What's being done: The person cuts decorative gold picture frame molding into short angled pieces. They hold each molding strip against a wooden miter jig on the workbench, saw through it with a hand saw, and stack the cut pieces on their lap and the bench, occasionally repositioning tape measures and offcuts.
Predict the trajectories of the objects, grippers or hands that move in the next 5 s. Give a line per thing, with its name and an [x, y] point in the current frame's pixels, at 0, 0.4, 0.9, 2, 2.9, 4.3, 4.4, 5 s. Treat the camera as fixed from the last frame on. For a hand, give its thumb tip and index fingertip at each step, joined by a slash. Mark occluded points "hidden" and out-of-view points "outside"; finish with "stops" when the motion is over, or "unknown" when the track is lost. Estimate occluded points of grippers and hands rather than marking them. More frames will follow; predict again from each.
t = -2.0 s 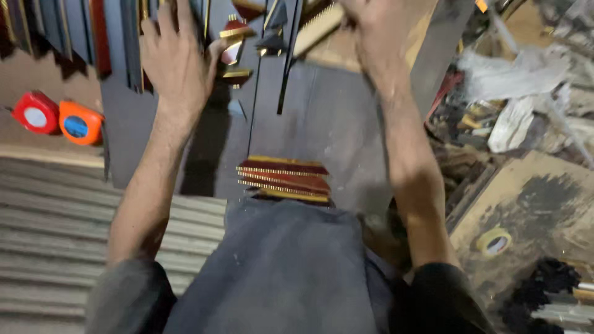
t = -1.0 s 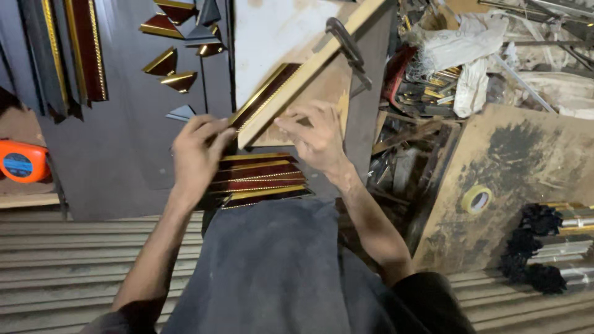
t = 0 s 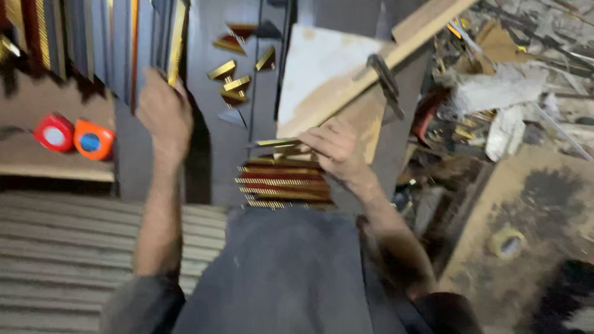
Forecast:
wooden miter jig with clamp: [334, 97] [334, 97] [334, 97] [334, 97] [340, 62] [336, 59] [337, 48] [332, 104]
red and gold molding strip: [283, 144] [288, 186] [288, 186] hidden hidden hidden hidden hidden
red and gold molding strip: [176, 45] [277, 131] [307, 111] hidden hidden hidden hidden hidden
red and gold molding strip: hidden hidden hidden [297, 130] [316, 65] [289, 196] stops
red and gold molding strip: hidden hidden hidden hidden [163, 45] [291, 70] [300, 48] [267, 168]
red and gold molding strip: hidden hidden hidden hidden hidden [161, 74] [167, 69] [190, 81]
left hand: [177, 72]/[155, 68] [240, 153]/[238, 141] [276, 133]/[273, 123] [270, 152]/[270, 140] [185, 82]/[151, 57] [228, 102]/[213, 115] [188, 78]/[161, 62] [184, 115]/[176, 110]
right hand: [304, 150]/[297, 138] [320, 156]/[316, 147] [312, 120]/[302, 99] [294, 128]/[289, 121] [320, 81]/[304, 62] [321, 67]/[306, 52] [319, 41]/[318, 34] [300, 177]/[287, 170]

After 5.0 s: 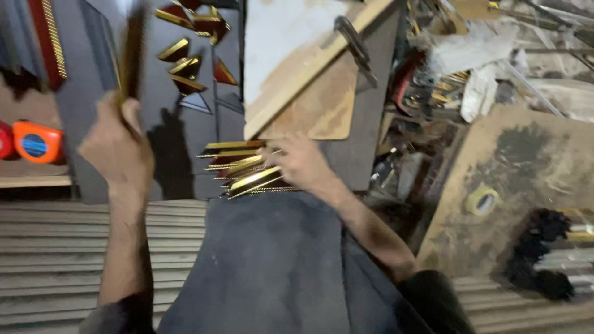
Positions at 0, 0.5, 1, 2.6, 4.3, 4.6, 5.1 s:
wooden miter jig with clamp: [302, 76] [302, 76] [298, 6] [302, 1] [302, 76] [304, 6] [304, 69]
red and gold molding strip: [133, 56] [266, 95] [257, 9] hidden hidden hidden hidden
red and gold molding strip: [102, 51] [102, 51] [91, 30] outside hidden hidden hidden
red and gold molding strip: hidden hidden hidden hidden [278, 90] [261, 9] [251, 139]
red and gold molding strip: hidden hidden hidden hidden [129, 32] [129, 32] [66, 63]
left hand: [132, 96]/[122, 91] [236, 122]/[230, 118] [137, 71]/[105, 57] [36, 2]/outside [251, 117]/[243, 115] [146, 62]/[100, 42] [108, 94]/[67, 73]
right hand: [273, 155]/[258, 149] [262, 100]/[263, 73] [294, 5]/outside [280, 3]/outside [282, 120]/[272, 93] outside [277, 136]/[268, 126]

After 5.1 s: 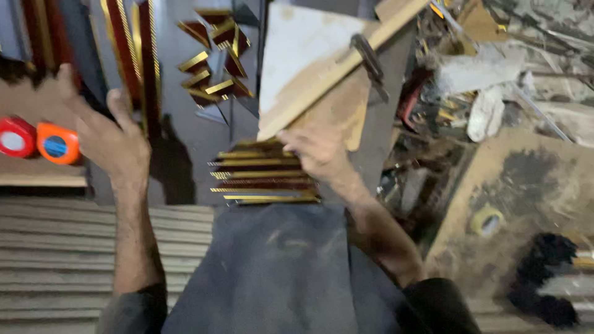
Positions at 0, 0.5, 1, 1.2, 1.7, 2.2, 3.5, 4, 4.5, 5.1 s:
wooden miter jig with clamp: [316, 82] [316, 82] [319, 33] [318, 43] [315, 83] stops
red and gold molding strip: [93, 70] [270, 117] [270, 42] [292, 51] [254, 179] [264, 179] hidden hidden hidden hidden
red and gold molding strip: [121, 51] [121, 51] [121, 51] [116, 18] [157, 69] [280, 107] [266, 187] stops
red and gold molding strip: [148, 65] [148, 65] [148, 65] [148, 65] [148, 65] [148, 65] [212, 116] [171, 43] [142, 7] [162, 26]
pile of triangular molding offcuts: [215, 58] [215, 58] [215, 58] [215, 58] [215, 58] [215, 58] [215, 58] [197, 26] hidden hidden
left hand: [126, 99]/[90, 77] [249, 131]/[243, 119] [186, 77]/[171, 78] [137, 56]/[106, 48] [155, 106]/[143, 102] [252, 131]/[245, 123] [184, 128]/[175, 113] [142, 41]/[154, 35] [111, 35]/[135, 33] [74, 20]/[85, 28]
right hand: [286, 147]/[278, 136] [277, 99]/[281, 86] [298, 49]/[292, 32] [299, 61]/[295, 49] [287, 159]/[271, 147] [282, 122]/[279, 100] [290, 150]/[285, 145] [327, 141]/[328, 135] [325, 152]/[327, 146] [320, 153]/[321, 147]

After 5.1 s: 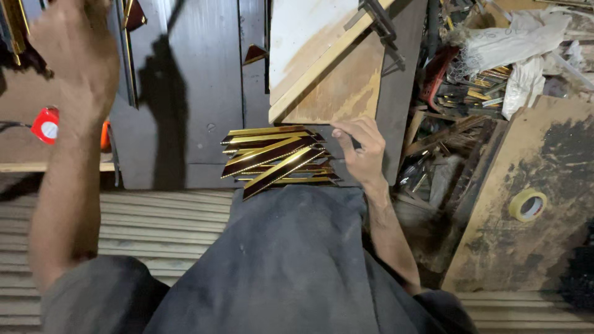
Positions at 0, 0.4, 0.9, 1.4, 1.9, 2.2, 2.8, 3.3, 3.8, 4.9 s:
wooden miter jig with clamp: [327, 58] [327, 58] [327, 58] [327, 58] [327, 58] [327, 58] [330, 22] [330, 46] stops
red and gold molding strip: [171, 10] [184, 20] [198, 33] [239, 80] [274, 78] [301, 70] [309, 42] [268, 120] [295, 150] hidden
red and gold molding strip: hidden hidden hidden hidden hidden hidden hidden hidden [287, 76] [268, 125]
left hand: [92, 12]/[101, 18] [141, 30]/[159, 25] [165, 49]/[179, 43] [225, 94]/[230, 75] [253, 109]/[248, 97] [268, 107]/[262, 105] [115, 3]/outside [123, 39]/[118, 33] [263, 103]/[259, 94] [148, 79]/[143, 75]
right hand: [334, 130]/[335, 124] [329, 129]/[331, 122] [325, 130]/[326, 124] [317, 109]/[319, 91] [272, 64]/[283, 62] [298, 103]/[295, 68] [319, 45]/[305, 28] [305, 120]/[290, 113] [323, 107]/[320, 95] [300, 123]/[289, 113]

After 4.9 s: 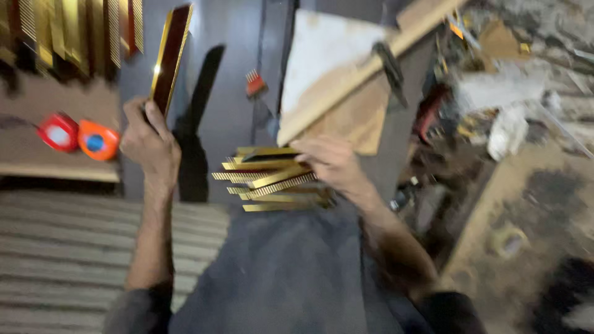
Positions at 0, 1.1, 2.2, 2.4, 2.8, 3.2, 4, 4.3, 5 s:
wooden miter jig with clamp: [339, 88] [339, 88] [333, 94] [336, 65] [345, 43] [332, 95] [331, 99] [336, 76] [336, 84]
bundle of cut gold molding pieces: [277, 181] [277, 181] [277, 181] [277, 181] [277, 181] [277, 181] [277, 181] [277, 181] [282, 166]
red and gold molding strip: [269, 154] [289, 185] hidden hidden hidden hidden hidden hidden hidden
red and gold molding strip: [170, 63] [298, 112] [309, 101] [299, 75] [295, 46] [303, 131] [283, 185] [283, 185] hidden
red and gold molding strip: [186, 82] [186, 82] [186, 82] [182, 82] [182, 82] [160, 81] [308, 110] [300, 80] [276, 141]
left hand: [155, 99]/[150, 93] [264, 138]/[262, 125] [220, 120]/[216, 109] [198, 116]/[192, 106] [191, 109]/[170, 99] [170, 107]/[141, 95] [269, 138]/[266, 128] [232, 117]/[227, 123] [279, 184]/[297, 171]
right hand: [300, 155]/[290, 144] [327, 144]/[331, 136] [327, 108]/[305, 92] [327, 80]/[309, 63] [331, 64]/[321, 53] [320, 127]/[310, 116] [302, 123]/[302, 102] [321, 79]/[307, 67] [324, 135]/[304, 122]

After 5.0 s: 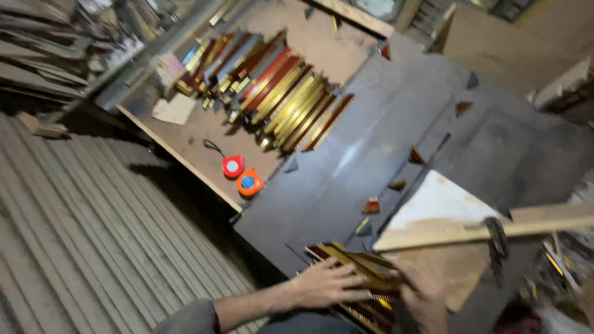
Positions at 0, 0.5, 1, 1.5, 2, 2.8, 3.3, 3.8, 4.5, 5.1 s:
bundle of cut gold molding pieces: [360, 283] [352, 298] [324, 303] [325, 280] [336, 280] [347, 271] [336, 283] [386, 264] outside outside
left hand: [346, 298]/[371, 296] [377, 327]/[386, 274] [307, 317]/[328, 288] [314, 296]/[338, 268] [328, 287]/[348, 258] [339, 273]/[353, 244] [334, 264]/[346, 233] [388, 293]/[402, 254] outside outside
right hand: [407, 281]/[396, 259] outside [331, 333]/[314, 306] [322, 296]/[315, 295] [321, 295]/[332, 299] outside outside/[423, 327] [376, 293]/[419, 273] outside outside

